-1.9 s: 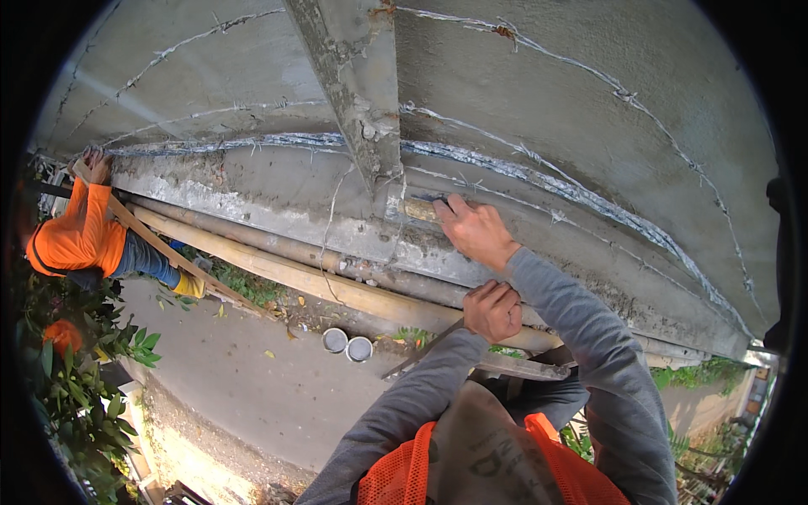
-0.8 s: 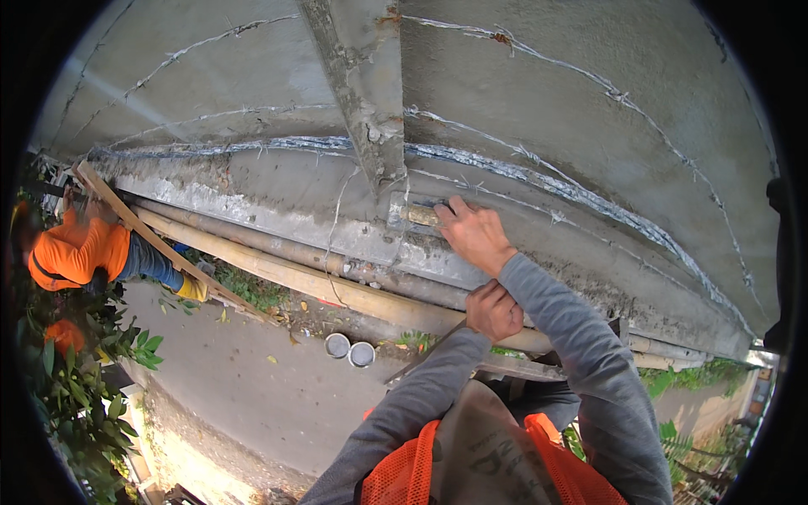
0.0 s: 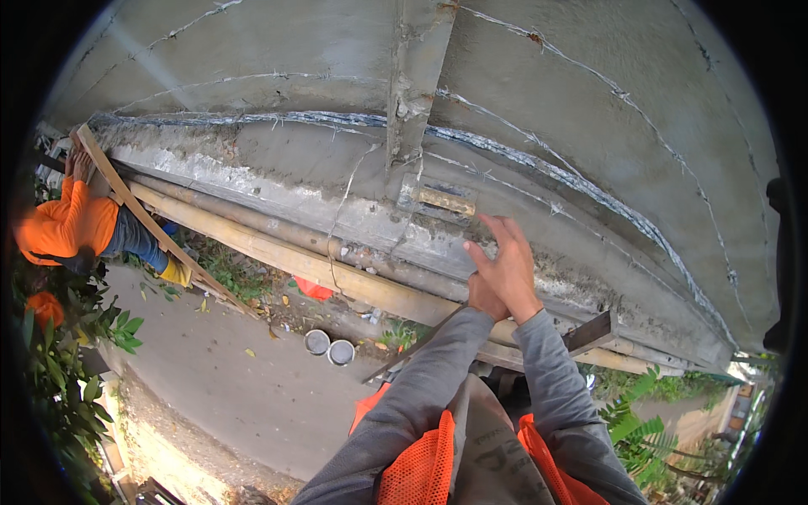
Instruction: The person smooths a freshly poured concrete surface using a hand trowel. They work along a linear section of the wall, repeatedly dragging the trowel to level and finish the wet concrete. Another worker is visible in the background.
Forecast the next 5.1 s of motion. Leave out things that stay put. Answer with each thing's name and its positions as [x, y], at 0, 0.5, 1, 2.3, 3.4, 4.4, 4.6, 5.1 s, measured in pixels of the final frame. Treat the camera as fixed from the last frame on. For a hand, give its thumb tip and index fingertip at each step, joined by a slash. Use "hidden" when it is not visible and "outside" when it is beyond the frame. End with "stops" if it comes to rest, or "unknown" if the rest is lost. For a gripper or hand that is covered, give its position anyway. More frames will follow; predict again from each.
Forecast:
wooden-handled steel trowel: [442, 201] [442, 201] [452, 201] [530, 213] [509, 216] [550, 235] [530, 232] [462, 200]
left hand: [520, 286]/[515, 262] [457, 222]/[440, 219] [447, 188]/[434, 194] [372, 236]/[349, 243] [368, 243]/[351, 241] [370, 244]/[354, 241] [372, 246]/[353, 243] [378, 244]/[340, 242]
right hand: [472, 244]/[483, 215] [567, 287]/[577, 273] [562, 291]/[580, 281] [530, 239]/[536, 221] [516, 240]/[520, 223] [545, 261]/[554, 246] [535, 263]/[541, 242] [479, 228]/[482, 191]

